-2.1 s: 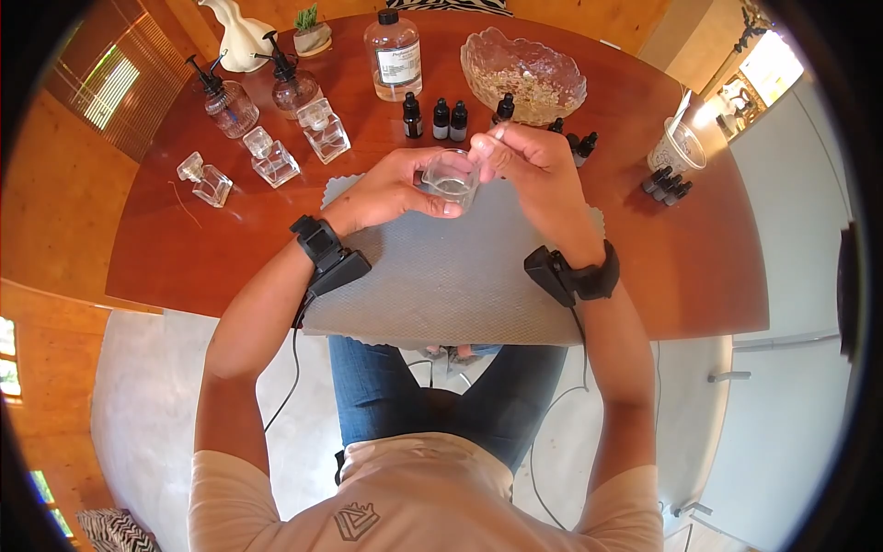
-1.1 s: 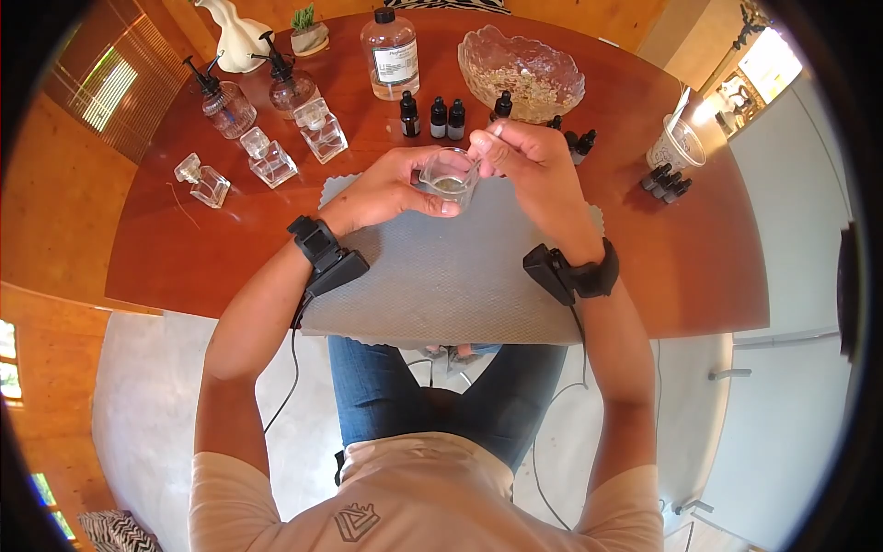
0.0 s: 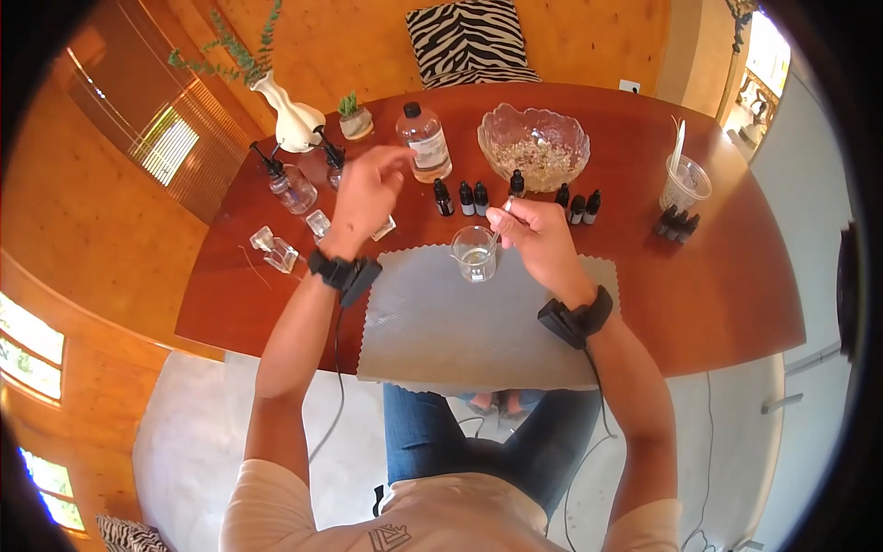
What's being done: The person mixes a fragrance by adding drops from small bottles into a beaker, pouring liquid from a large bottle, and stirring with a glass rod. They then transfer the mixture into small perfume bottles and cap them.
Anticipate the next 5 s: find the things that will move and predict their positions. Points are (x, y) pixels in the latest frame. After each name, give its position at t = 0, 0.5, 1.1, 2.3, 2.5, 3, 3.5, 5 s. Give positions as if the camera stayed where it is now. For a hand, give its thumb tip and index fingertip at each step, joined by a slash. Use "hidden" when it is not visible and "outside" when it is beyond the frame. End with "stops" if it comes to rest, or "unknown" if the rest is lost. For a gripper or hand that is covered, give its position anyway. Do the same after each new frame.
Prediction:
thin glass stirring rod: (498, 228) (499, 225) (493, 230) (496, 230) (495, 230) (449, 223) hidden (473, 232)
left hand: (400, 180)/(416, 156) (406, 185)/(412, 179) (420, 191)/(417, 185) (431, 187)/(429, 182) (465, 221)/(464, 212) (432, 216)/(439, 182) (427, 228)/(421, 184) (463, 279)/(461, 210)
right hand: (492, 213)/(501, 232) (492, 211)/(501, 226) (489, 216)/(499, 231) (490, 215)/(503, 231) (489, 216)/(503, 232) (445, 230)/(458, 239) (434, 198)/(446, 204) (465, 221)/(474, 232)

